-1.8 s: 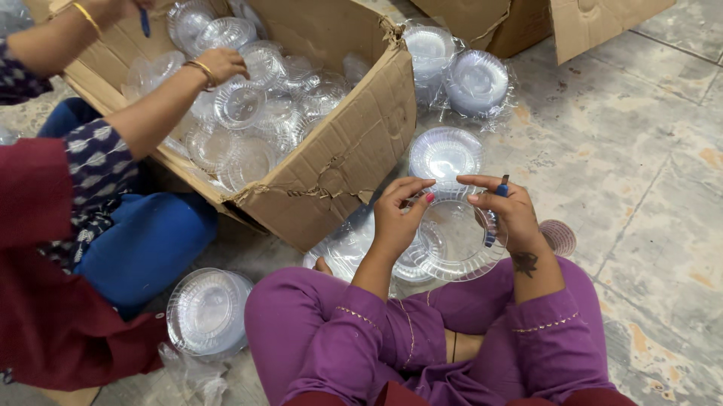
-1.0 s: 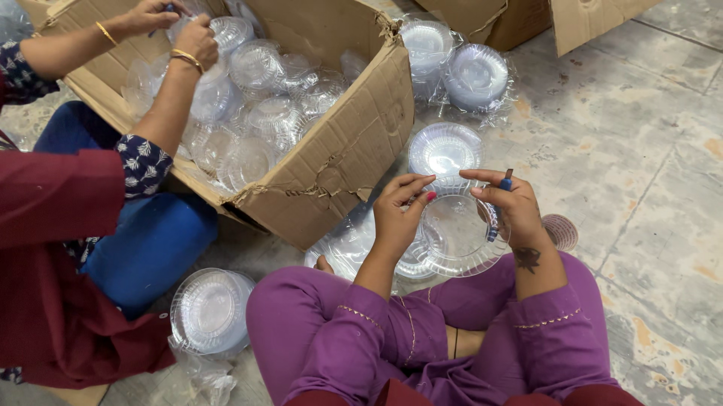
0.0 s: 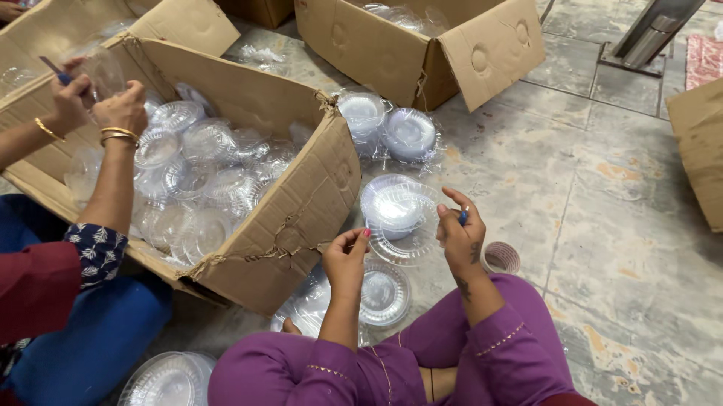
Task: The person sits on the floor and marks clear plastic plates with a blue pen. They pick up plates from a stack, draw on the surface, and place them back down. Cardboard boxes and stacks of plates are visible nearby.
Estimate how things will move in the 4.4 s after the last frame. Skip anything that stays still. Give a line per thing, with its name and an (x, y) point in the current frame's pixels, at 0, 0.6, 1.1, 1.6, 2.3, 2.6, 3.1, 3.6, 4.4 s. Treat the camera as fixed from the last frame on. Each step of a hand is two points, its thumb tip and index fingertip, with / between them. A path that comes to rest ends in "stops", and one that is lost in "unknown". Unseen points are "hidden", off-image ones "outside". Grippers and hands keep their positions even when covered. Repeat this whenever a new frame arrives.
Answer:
blue pen: (462, 218) (471, 222) (443, 239) (451, 232) (423, 238) (439, 235) (445, 242) (442, 234) (440, 259)
clear plastic plate: (404, 223) (417, 211) (403, 205) (399, 233) (389, 284) (397, 268) (398, 220) (388, 251) (372, 259)
left hand: (365, 231)/(364, 231) (393, 242)/(392, 245) (406, 250)/(401, 252) (357, 232)/(356, 229) (373, 237)/(371, 230) (362, 232)/(357, 221) (369, 236)/(351, 216) (356, 228)/(349, 209) (344, 227)/(343, 222)
right hand: (440, 207)/(444, 191) (453, 206)/(463, 190) (434, 212)/(443, 192) (431, 217)/(430, 195) (402, 246)/(393, 235) (415, 231)/(409, 218) (431, 215)/(437, 198) (468, 200)/(423, 215) (446, 331)/(429, 264)

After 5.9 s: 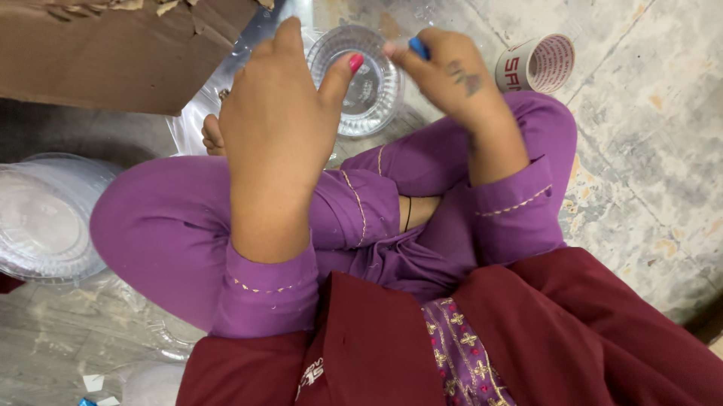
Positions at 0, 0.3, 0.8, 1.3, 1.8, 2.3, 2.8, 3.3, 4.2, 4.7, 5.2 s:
blue pen: (419, 47) (393, 40) (410, 29) (473, 79) (479, 66) (486, 61) (493, 57) (504, 55) (554, 20) (525, 25) (501, 23)
clear plastic plate: (367, 73) (359, 72) (341, 67) (364, 50) (366, 28) (403, 33) (424, 36) (444, 39) outside outside outside
clear plastic plate: hidden hidden hidden hidden hidden (378, 50) (387, 51) (370, 48) outside outside (423, 4)
left hand: (349, 63)/(290, 38) (350, 60)/(289, 37) (287, 25)/(251, 39) (281, 28)/(253, 27) outside outside/(285, 31) outside/(282, 42) outside/(287, 5) outside outside outside
right hand: (400, 50)/(425, 51) (379, 65)/(407, 42) (391, 40)/(401, 34) (459, 12)/(456, 33) (465, 12)/(457, 41) outside/(497, 35) outside/(517, 36) outside/(543, 34) outside outside outside

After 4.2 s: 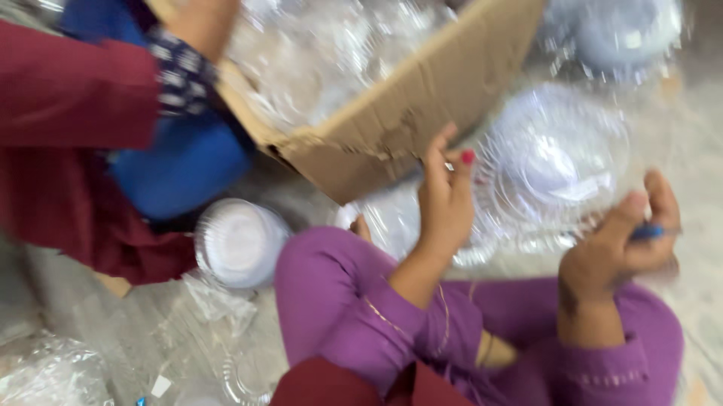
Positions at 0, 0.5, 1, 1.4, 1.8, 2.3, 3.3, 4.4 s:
blue pen: (644, 232) (618, 229) (601, 225) (598, 220) (624, 219) (625, 221) (603, 217) (530, 210)
clear plastic plate: (576, 158) (576, 151) (641, 137) (571, 138) (567, 154) (574, 166) (515, 170) (454, 129)
clear plastic plate: (531, 192) (524, 188) (536, 196) (518, 186) (516, 213) (524, 245) hidden (487, 223)
left hand: (467, 157)/(451, 129) (482, 166)/(471, 138) (493, 182)/(506, 161) (508, 176)/(510, 160) (501, 178)/(506, 171) (523, 188)/(515, 189) (478, 151)/(484, 155) (404, 126)/(408, 126)
right hand: (638, 197)/(652, 180) (629, 193)/(642, 179) (662, 194)/(628, 201) (596, 185)/(618, 182) (618, 183)/(627, 177) (627, 186)/(624, 189) (615, 178)/(610, 177) (512, 213)/(536, 207)

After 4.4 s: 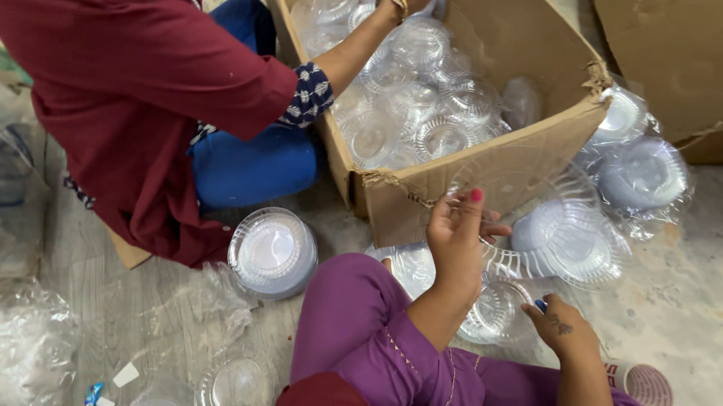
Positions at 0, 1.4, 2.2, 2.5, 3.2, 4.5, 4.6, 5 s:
blue pen: (540, 307) (610, 368) (601, 361) (607, 363) (602, 355) (577, 349) (577, 349) (568, 349)
clear plastic plate: (514, 209) (530, 373) (519, 307) (520, 309) (518, 306) (501, 295) (501, 294) (497, 290)
left hand: (474, 194)/(472, 195) (552, 308)/(574, 301) (518, 254)/(523, 254) (523, 255)/(525, 257) (504, 255)/(517, 267) (469, 248)/(463, 256) (466, 251)/(456, 256) (457, 249)/(450, 255)
right hand: (523, 304)/(545, 306) (636, 368)/(595, 372) (621, 370)/(589, 360) (633, 375)/(595, 364) outside/(584, 338) (551, 385)/(568, 344) (553, 388)/(569, 345) (544, 374)/(563, 338)

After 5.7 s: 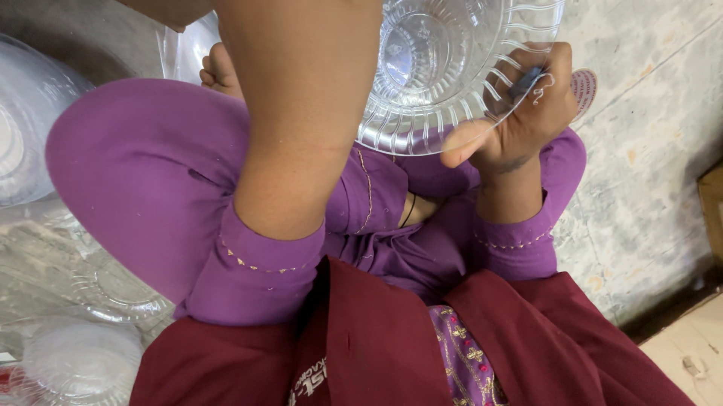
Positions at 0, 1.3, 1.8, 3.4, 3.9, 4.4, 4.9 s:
blue pen: (526, 82) (510, 89) (498, 95) (497, 70) (443, 97) (430, 53) (419, 13)
clear plastic plate: (429, 34) (424, 40) (418, 39) (444, 25) outside outside outside
clear plastic plate: (418, 54) (418, 54) (418, 54) (418, 54) (418, 54) (394, 54) (375, 54)
left hand: outside/(336, 11) (342, 4)/(339, 35) (345, 7)/(340, 34) unknown
right hand: (448, 160)/(526, 57) (419, 168)/(489, 70) (423, 159)/(484, 72) (532, 29)/(513, 48) (473, 7)/(471, 33) (387, 39)/(419, 11) (397, 30)/(407, 23)

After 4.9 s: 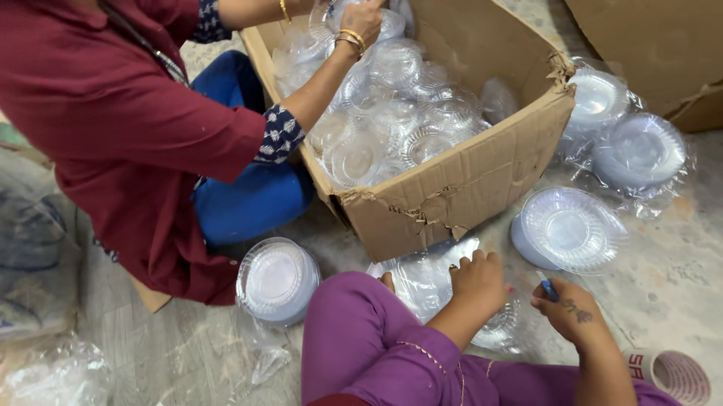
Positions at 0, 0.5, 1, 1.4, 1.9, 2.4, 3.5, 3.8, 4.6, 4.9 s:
blue pen: (548, 289) (560, 285) (624, 308) (647, 328) (669, 345) (667, 340) (642, 315) (613, 321) (633, 322) (635, 344)
clear plastic plate: (508, 310) (515, 316) (550, 294) (584, 268) (634, 276) (610, 266) (556, 308) (555, 348) (565, 297) (565, 325)
left hand: (507, 287)/(490, 265) (510, 258)/(519, 253) (501, 253)/(512, 235) (539, 262)/(532, 216) (654, 392)/(552, 288) outside/(608, 339) (534, 269)/(537, 247) (543, 293)/(553, 276) (521, 252)/(518, 223) (537, 273)/(542, 248)
right hand: (528, 297)/(537, 294) (545, 286)/(542, 277) (612, 280)/(612, 274) (653, 289)/(654, 282) (709, 309)/(714, 300) (684, 305)/(702, 299) (605, 302)/(603, 274) (576, 322)/(572, 281) (630, 328)/(609, 296) outside/(618, 332)

